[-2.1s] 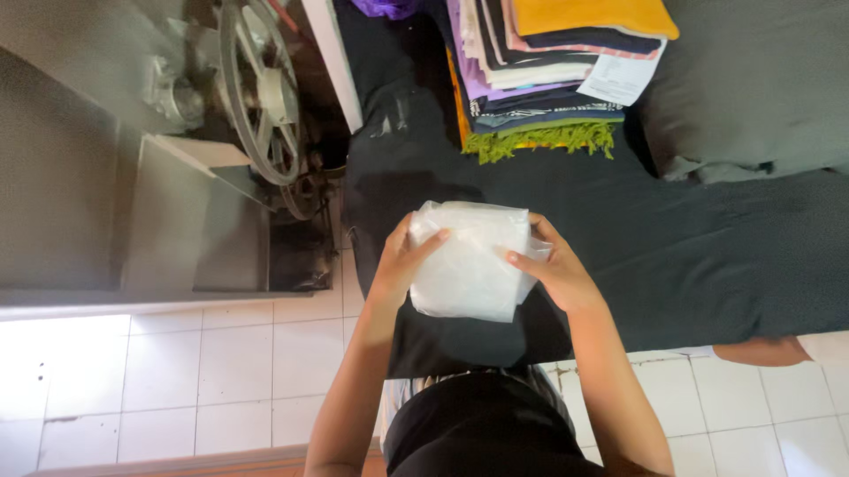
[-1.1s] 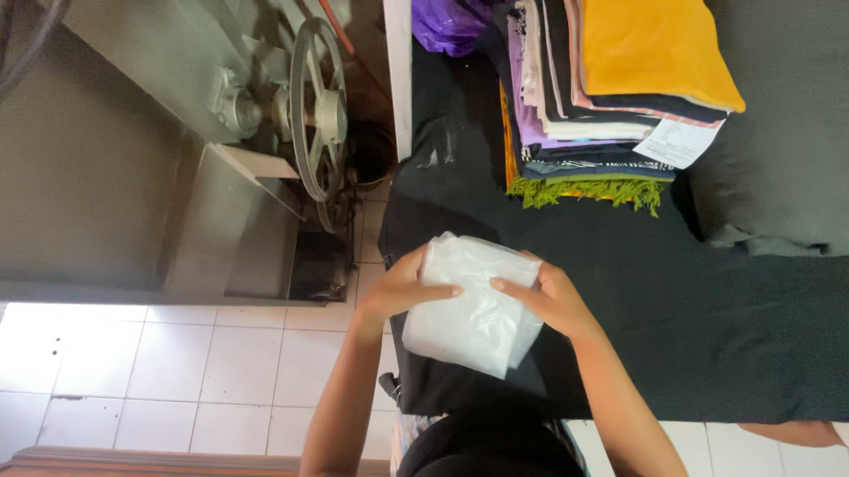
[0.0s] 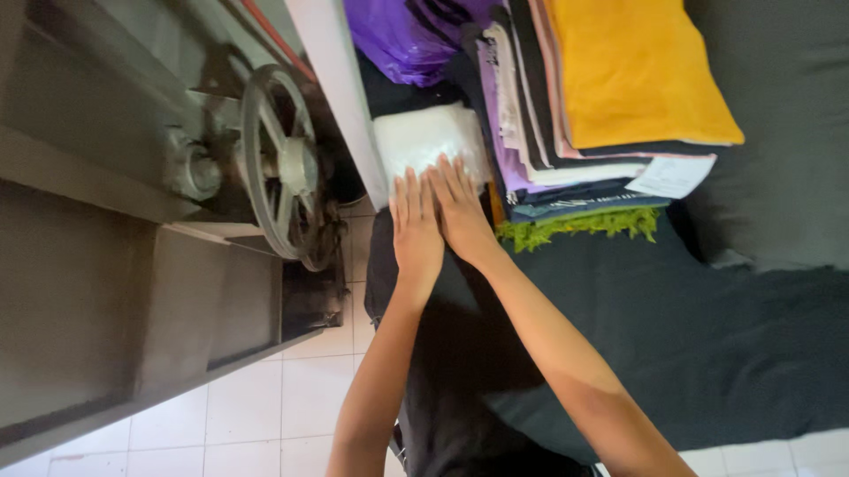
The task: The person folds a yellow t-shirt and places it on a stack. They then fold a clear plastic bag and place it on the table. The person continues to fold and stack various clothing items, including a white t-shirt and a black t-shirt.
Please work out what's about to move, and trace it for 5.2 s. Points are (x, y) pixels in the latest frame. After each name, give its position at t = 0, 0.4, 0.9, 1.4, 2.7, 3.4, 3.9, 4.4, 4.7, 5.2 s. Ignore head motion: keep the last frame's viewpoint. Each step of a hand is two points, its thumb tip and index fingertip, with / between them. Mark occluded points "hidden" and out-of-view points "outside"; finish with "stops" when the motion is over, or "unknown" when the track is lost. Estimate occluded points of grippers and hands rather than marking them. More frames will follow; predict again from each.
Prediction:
folded clear plastic bag: (430, 154) (437, 150) (434, 147) (434, 147) (434, 147) (441, 149) (439, 129) (443, 138) stops
white paper receipt: (670, 176) (670, 176) (670, 176) (681, 195) (472, 312) (467, 292) (448, 239) (441, 229) stops
left hand: (432, 211)/(424, 174) (442, 199)/(431, 163) (615, 286)/(606, 249) (608, 304)/(602, 276) (450, 309)/(430, 289) (484, 308)/(459, 280) (459, 248)/(439, 222) (461, 260)/(421, 242) (463, 253)/(423, 236) (472, 265)/(431, 237)
right hand: (438, 205)/(432, 166) (460, 259)/(455, 226) (659, 211)/(668, 192) (653, 248)/(655, 252) (539, 353)/(528, 339) (444, 210)/(428, 164) (450, 160)/(443, 144) (437, 198)/(433, 169) (435, 195)/(427, 165) (439, 206)/(427, 169)

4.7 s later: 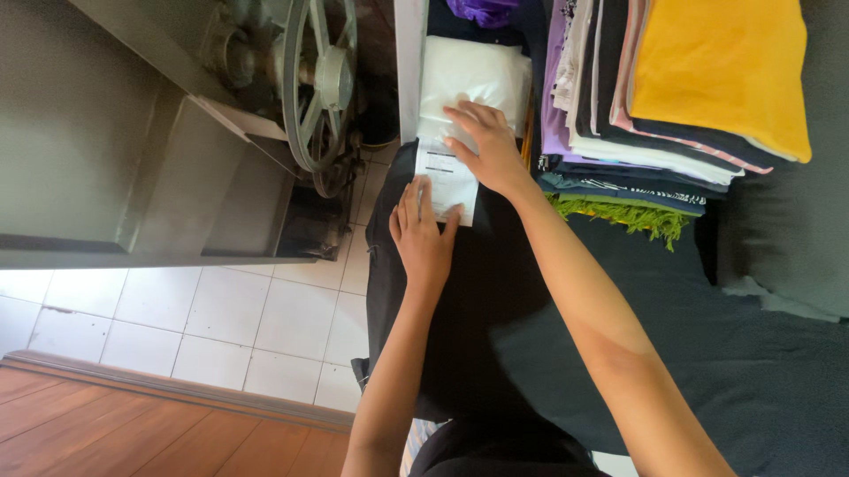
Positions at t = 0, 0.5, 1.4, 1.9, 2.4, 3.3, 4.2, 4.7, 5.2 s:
yellow t-shirt: (722, 69) (722, 69) (722, 69) (722, 69) (722, 69) (722, 69) (787, 27) (784, 4) outside
pink striped garment: (692, 143) (692, 143) (692, 143) (692, 143) (692, 143) (692, 143) (692, 143) (692, 143) outside
left hand: (460, 207)/(425, 179) (465, 222)/(433, 182) (476, 202)/(425, 160) (464, 209)/(431, 168) (588, 202)/(609, 190) (596, 157)/(603, 138) (654, 85)/(621, 92) (672, 42)/(660, 46) (664, 8)/(643, 29)
right hand: (448, 143)/(449, 109) (450, 154)/(448, 112) (455, 153)/(448, 120) (468, 207)/(493, 166) (733, 230)/(731, 204) (732, 152)/(795, 106) (687, 184)/(682, 153) (775, 142)/(710, 125) outside/(833, 88)

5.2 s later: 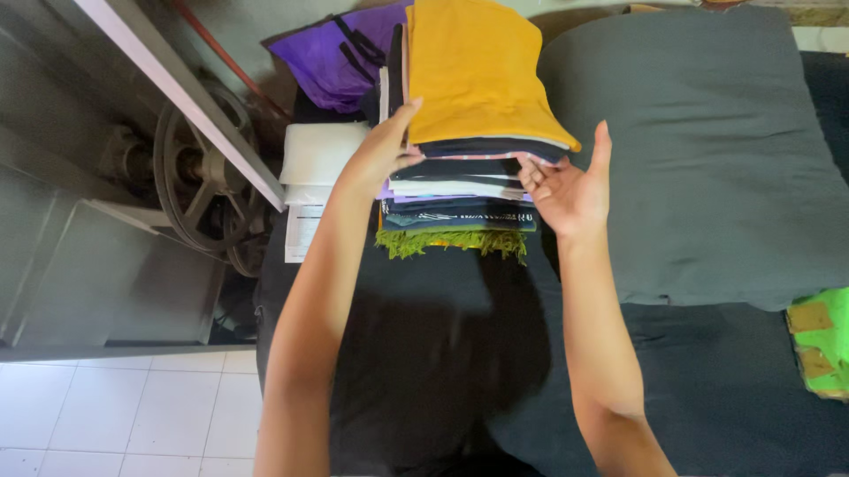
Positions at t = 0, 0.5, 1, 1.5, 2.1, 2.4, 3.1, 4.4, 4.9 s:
yellow t-shirt: (480, 77) (491, 85) (498, 206) (406, 342) (378, 367) (380, 369) (380, 377) outside (385, 398)
beige folded shirt: hidden hidden (510, 288) hidden hidden hidden hidden outside outside
black printed t-shirt: hidden hidden (523, 246) (414, 408) hidden hidden hidden hidden hidden
pink striped garment: (497, 156) (483, 150) (475, 288) (407, 424) (306, 378) (310, 381) (306, 364) stops
left hand: (414, 104)/(424, 120) (436, 102)/(432, 93) (366, 242)/(369, 207) (305, 420)/(302, 357) (346, 463)/(327, 435) (349, 456)/(339, 455) (348, 465)/(346, 463) outside/(316, 444) outside/(297, 446)
right hand: (609, 126)/(543, 140) (566, 117)/(552, 111) (645, 215)/(597, 206) (516, 358)/(505, 332) (456, 424)/(456, 402) (458, 415)/(466, 396) (482, 418)/(496, 432) (536, 388)/(511, 388) (533, 378)/(507, 374)

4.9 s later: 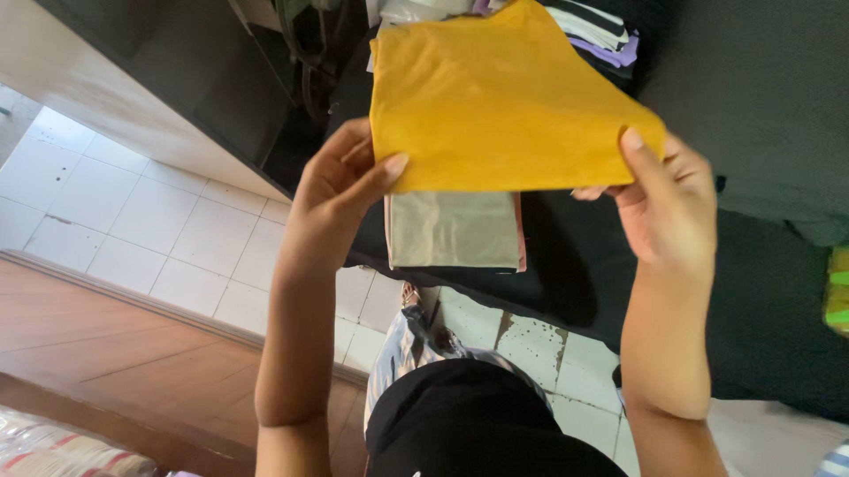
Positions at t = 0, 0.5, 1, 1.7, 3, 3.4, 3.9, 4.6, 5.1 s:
yellow t-shirt: (497, 106) (447, 165) (483, 97) (501, 100) (454, 174) (455, 175) (455, 169) (502, 93) (500, 128)
beige folded shirt: (454, 228) (454, 228) (454, 228) (454, 228) hidden hidden hidden (476, 161) (490, 198)
left hand: (390, 169)/(399, 145) (392, 238)/(396, 232) (375, 86)/(386, 71) (363, 115)/(370, 95) (391, 249)/(392, 240) (417, 282)/(429, 275) (421, 275)/(433, 264) (380, 100)/(399, 79) (377, 167)/(399, 161)
right hand: (636, 146)/(607, 143) (523, 226)/(522, 240) (598, 98)/(579, 102) (642, 117)/(623, 123) (518, 250)/(520, 253) (483, 292)/(471, 277) (503, 243)/(488, 253) (630, 106)/(600, 102) (623, 168)/(601, 173)

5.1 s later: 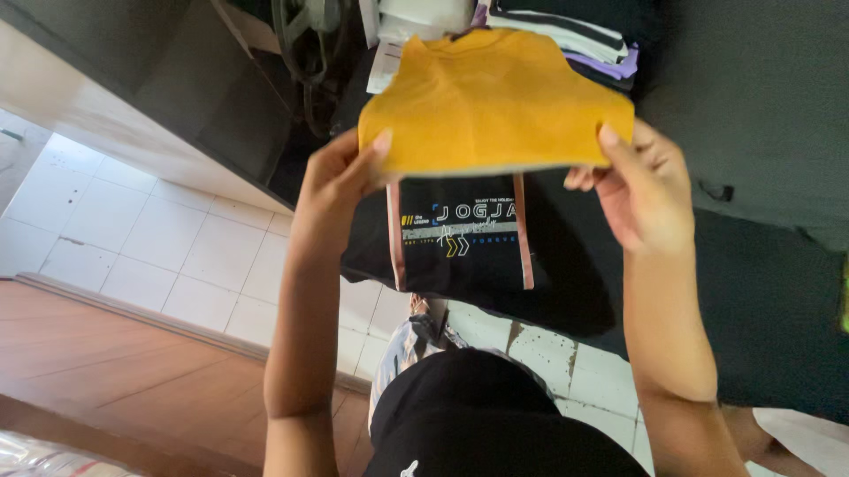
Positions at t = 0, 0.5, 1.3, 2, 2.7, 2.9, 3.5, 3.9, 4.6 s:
yellow t-shirt: (494, 106) (455, 159) (454, 155) (455, 168) (459, 163) (461, 157) (450, 148) (459, 154) (455, 157)
beige folded shirt: (484, 172) hidden hidden hidden hidden hidden (432, 231) hidden hidden
left hand: (375, 144)/(397, 141) (390, 221)/(398, 227) (408, 148)/(401, 129) (397, 218)/(385, 218) (397, 227)/(384, 229) (377, 242)/(399, 254) (375, 233)/(422, 234) (407, 222)/(417, 213) (408, 193)/(401, 194)
right hand: (613, 142)/(592, 148) (521, 211)/(513, 219) (500, 144)/(497, 142) (510, 214)/(511, 221) (505, 226)/(535, 200) (461, 258)/(464, 220) (462, 238)/(459, 208) (500, 256)/(478, 251) (517, 188)/(515, 188)

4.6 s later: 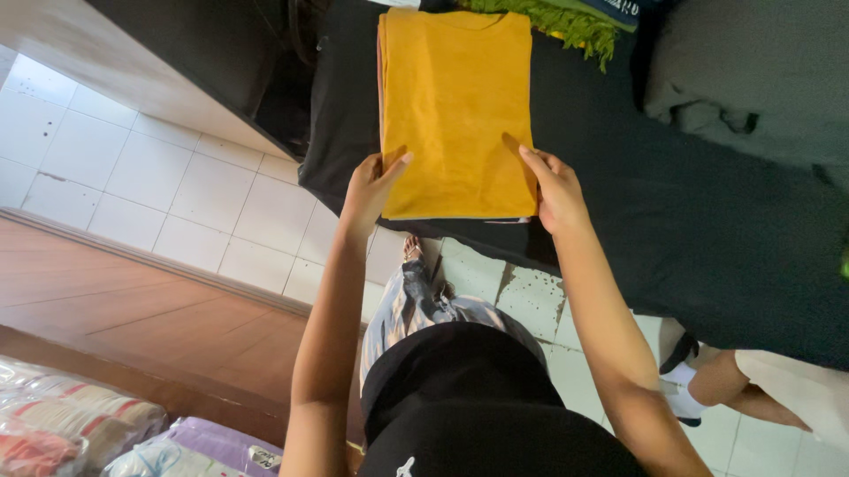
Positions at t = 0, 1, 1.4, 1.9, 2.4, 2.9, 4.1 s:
left hand: (408, 157)/(401, 158) (409, 109)/(398, 99) (413, 181)/(404, 182) (414, 186)/(394, 202) (384, 216)/(401, 218) (407, 218)/(419, 210) (400, 134)/(401, 149)
right hand: (528, 150)/(525, 150) (500, 105)/(503, 102) (500, 176)/(511, 162) (500, 177)/(516, 175) (517, 203)/(517, 211) (468, 240)/(449, 229) (504, 114)/(489, 125)

